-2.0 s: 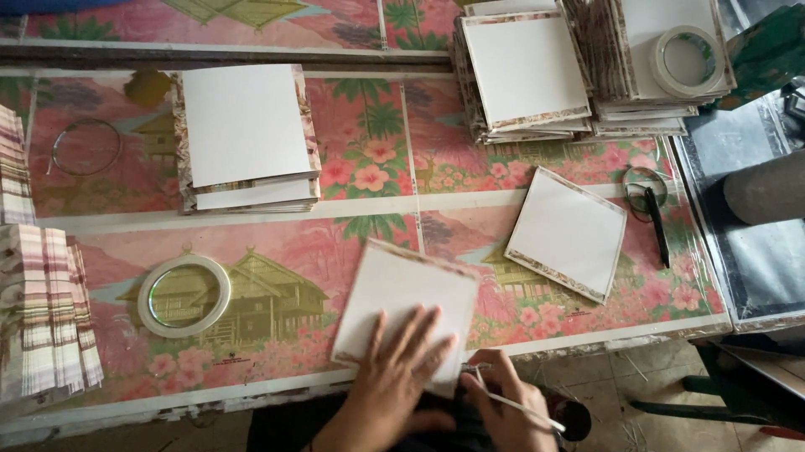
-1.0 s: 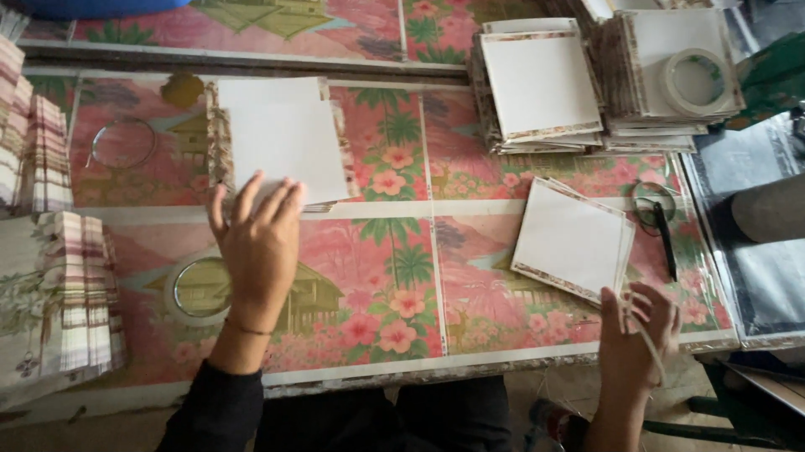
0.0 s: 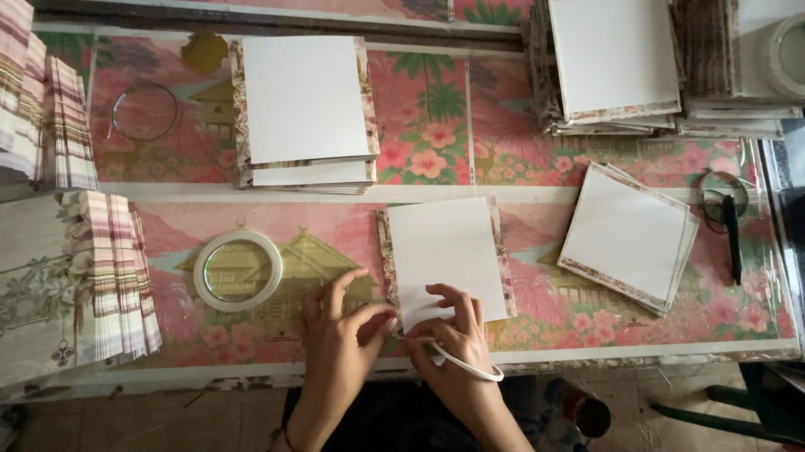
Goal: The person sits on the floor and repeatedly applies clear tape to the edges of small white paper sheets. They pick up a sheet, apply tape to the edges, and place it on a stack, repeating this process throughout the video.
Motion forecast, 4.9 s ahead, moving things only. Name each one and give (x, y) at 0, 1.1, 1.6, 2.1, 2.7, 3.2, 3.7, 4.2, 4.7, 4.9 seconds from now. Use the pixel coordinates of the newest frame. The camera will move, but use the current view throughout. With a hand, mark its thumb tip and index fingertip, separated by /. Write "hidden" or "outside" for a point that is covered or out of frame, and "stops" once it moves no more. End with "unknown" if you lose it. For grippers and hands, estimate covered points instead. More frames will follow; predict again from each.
white paper sheet with floral borders: (445, 265) (446, 263) (459, 262) (464, 253) (461, 257) (461, 257) (460, 257) (464, 263) (479, 268) (478, 270)
thin white tape roll: (465, 360) (574, 342) (531, 370) (497, 379) (503, 362) (554, 341) (600, 305) (523, 360) (495, 380) (506, 386)
left hand: (394, 324)/(392, 317) (397, 335)/(388, 320) (382, 285)/(372, 264) (430, 324)/(427, 318) (427, 341)/(429, 320) (439, 342)/(428, 323) (442, 342)/(424, 327) (388, 280)/(370, 262) (435, 331)/(431, 310) (432, 342)/(429, 309)
right hand: (410, 342)/(410, 339) (522, 313)/(527, 312) (488, 347)/(485, 347) (449, 347)/(443, 325) (455, 330)/(458, 329) (482, 315)/(497, 302) (541, 280)/(548, 280) (474, 345)/(475, 346) (443, 352)/(444, 329) (458, 355)/(460, 349)

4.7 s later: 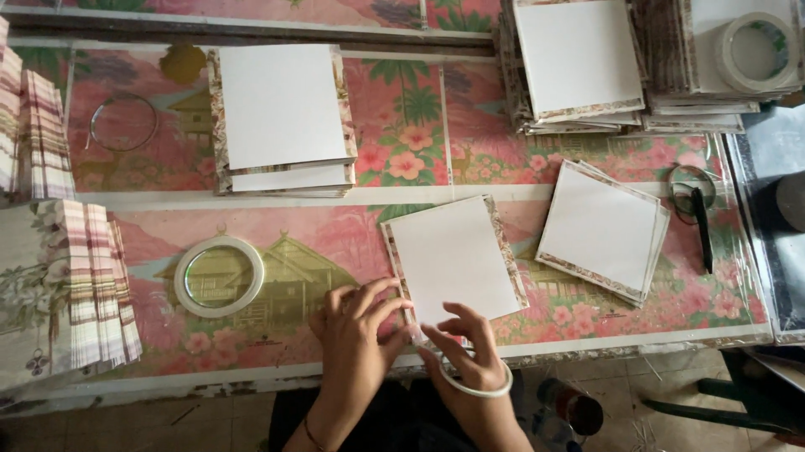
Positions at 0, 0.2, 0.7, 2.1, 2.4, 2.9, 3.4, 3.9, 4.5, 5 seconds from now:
white paper sheet with floral borders: (454, 264) (454, 267) (452, 266) (449, 260) (450, 262) (447, 262) (448, 262) (445, 264) (429, 255) (431, 254)
thin white tape roll: (474, 374) (486, 380) (484, 362) (452, 359) (480, 382) (482, 362) (512, 360) (583, 327) (537, 348) (552, 364)
left hand: (416, 329)/(411, 309) (415, 341)/(410, 308) (405, 339)/(408, 313) (408, 308)/(405, 291) (417, 333)/(408, 296) (404, 341)/(405, 298) (420, 341)/(404, 302) (419, 341)/(404, 305) (410, 314)/(379, 267) (483, 322)/(470, 263)
right hand: (424, 349)/(423, 327) (439, 351)/(440, 345) (438, 332)/(440, 333) (416, 333)/(419, 333) (431, 352)/(430, 329) (434, 332)/(438, 331) (450, 334)/(461, 321) (529, 299)/(531, 298) (493, 320)/(495, 320) (503, 331)/(507, 328)

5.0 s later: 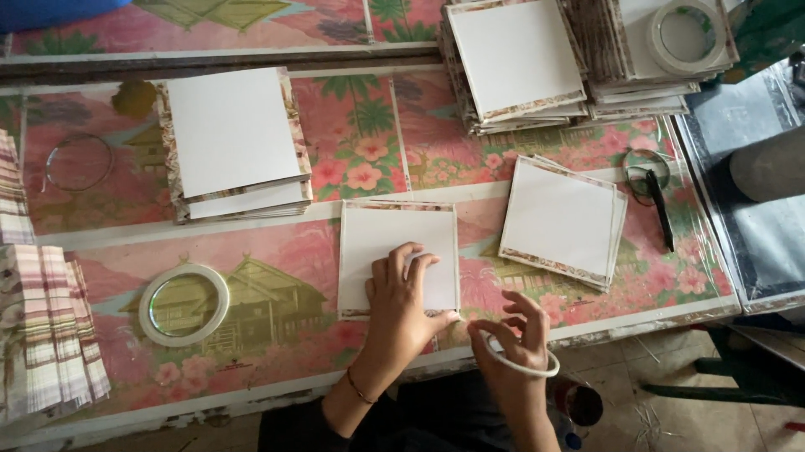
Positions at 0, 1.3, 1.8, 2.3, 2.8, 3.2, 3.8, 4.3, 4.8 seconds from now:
white paper sheet with floral borders: (399, 260) (565, 213) (550, 218) stops
white paper sheet with floral borders: (233, 132) (233, 132) (280, 184) (373, 271) (371, 265) (371, 264) (374, 264) (380, 260) (365, 255)
thin white tape roll: (521, 357) (665, 306) (646, 349) (460, 352) (400, 341) (395, 343) (504, 321) (493, 336) (407, 366)
left hand: (454, 322)/(434, 265) (310, 230)/(269, 178) (286, 234)/(293, 212) (342, 314)/(341, 304) (327, 329)/(331, 319) (332, 337)/(332, 321) (336, 339)/(319, 322) (330, 324)/(312, 303) (358, 315)/(344, 304)
right hand: (472, 328)/(475, 325) (627, 262)/(666, 255) (613, 286)/(613, 281) (394, 339)/(396, 330) (346, 335)/(349, 338) (346, 334)/(348, 335) (451, 305)/(457, 304) (443, 320)/(449, 317) (362, 343)/(365, 335)

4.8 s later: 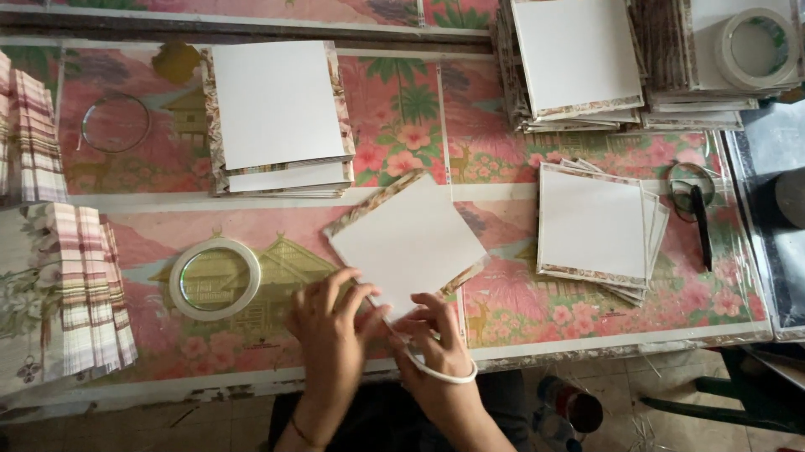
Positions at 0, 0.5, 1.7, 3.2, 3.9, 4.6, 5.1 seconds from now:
white paper sheet with floral borders: (406, 247) (406, 245) (406, 248) (425, 247) (426, 246) (424, 248) (434, 259)
thin white tape roll: (440, 363) (461, 368) (546, 281) (472, 371) (478, 337) (559, 278) (486, 359)
left hand: (390, 306)/(378, 295) (390, 328)/(374, 305) (396, 332)/(373, 315) (403, 327)/(389, 300) (409, 327)/(392, 306) (407, 331)/(388, 309) (353, 262)/(328, 239)
right hand: (396, 336)/(398, 327) (412, 333)/(411, 330) (493, 266)/(497, 266) (422, 335)/(423, 328) (418, 319)/(428, 312) (505, 264)/(512, 265) (447, 342)/(443, 341)

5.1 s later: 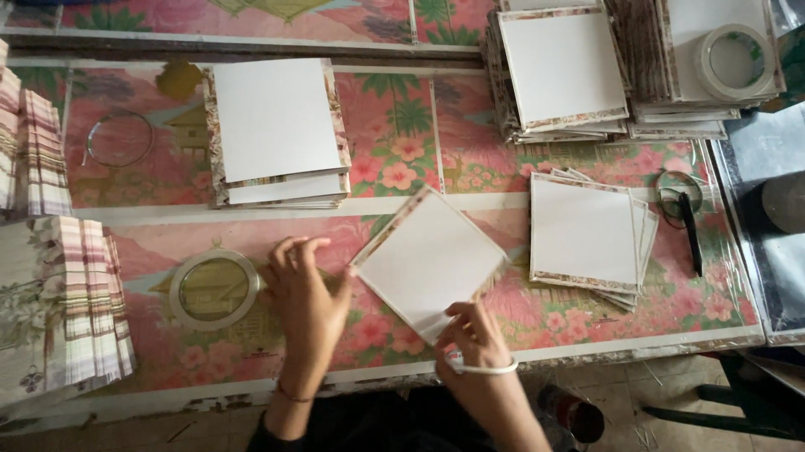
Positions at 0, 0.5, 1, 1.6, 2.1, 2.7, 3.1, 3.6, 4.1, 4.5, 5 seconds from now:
white paper sheet with floral borders: (429, 266) (458, 269) (458, 268) (455, 267) (451, 270) (426, 258) (428, 257) (428, 263) (489, 313) (576, 235) (576, 235)
white paper sheet with floral borders: (275, 119) (275, 119) (275, 119) (275, 119) (275, 119) (275, 119) (275, 119) (275, 119) (275, 119) (275, 119) (384, 240)
thin white tape roll: (482, 365) (459, 376) (484, 366) (486, 361) (577, 338) (534, 347) (553, 360) (589, 418) (624, 400) (703, 338) (650, 380)
left hand: (350, 271)/(326, 248) (409, 318)/(408, 295) (408, 333)/(408, 295) (412, 336)/(408, 299) (412, 335)/(407, 299) (429, 319)/(424, 277) (483, 320)/(479, 280) (490, 326)/(494, 281) (460, 353)/(460, 311) (321, 200)/(313, 169) (421, 322)/(418, 281)
right hand: (443, 349)/(439, 348) (409, 347)/(421, 308) (435, 332)/(436, 329) (437, 330)/(439, 323) (527, 316)/(531, 315) (494, 322)/(493, 323) (513, 326)/(514, 321) (543, 368)/(547, 365) (571, 362)/(603, 353) (653, 290)/(698, 277) (595, 314)/(652, 301)

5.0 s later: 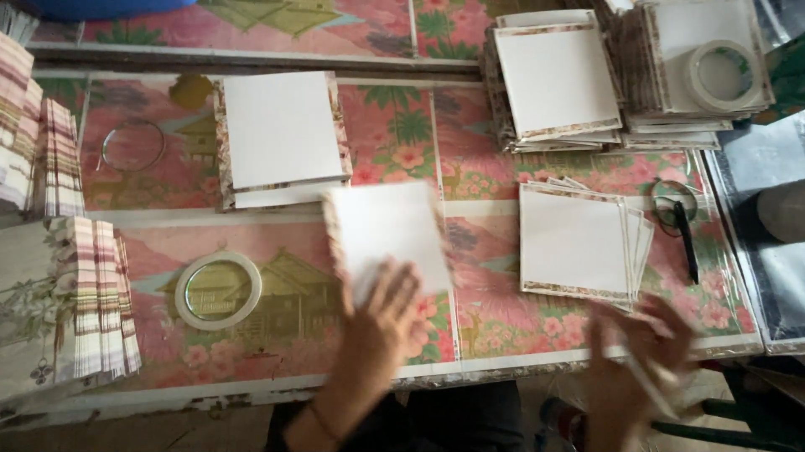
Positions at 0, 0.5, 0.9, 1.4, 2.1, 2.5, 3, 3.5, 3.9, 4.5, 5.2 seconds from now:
white paper sheet with floral borders: (387, 244) (424, 272) (422, 271) (422, 270) (422, 268) (420, 270) (442, 273) (453, 270) stops
thin white tape roll: (646, 380) (456, 356) (436, 352) (437, 356) (554, 341) (541, 339) (484, 373) (480, 382) (484, 371) (508, 362) (568, 332)
left hand: (422, 324)/(420, 283) (370, 319)/(369, 311) (369, 331)/(371, 316) (369, 336)/(372, 313) (378, 337)/(363, 315) (377, 339)/(361, 316) (393, 302)/(376, 273) (414, 335)/(412, 307) (417, 350)/(411, 308) stops
right hand: (592, 316)/(647, 302) (401, 342)/(408, 339) (386, 339)/(389, 340) (395, 333)/(392, 332) (498, 317)/(508, 312) (488, 313)/(498, 316) (430, 351)/(440, 351) (435, 355)/(434, 343) (440, 341)/(441, 342) (452, 335)/(458, 329) (526, 312)/(526, 308)

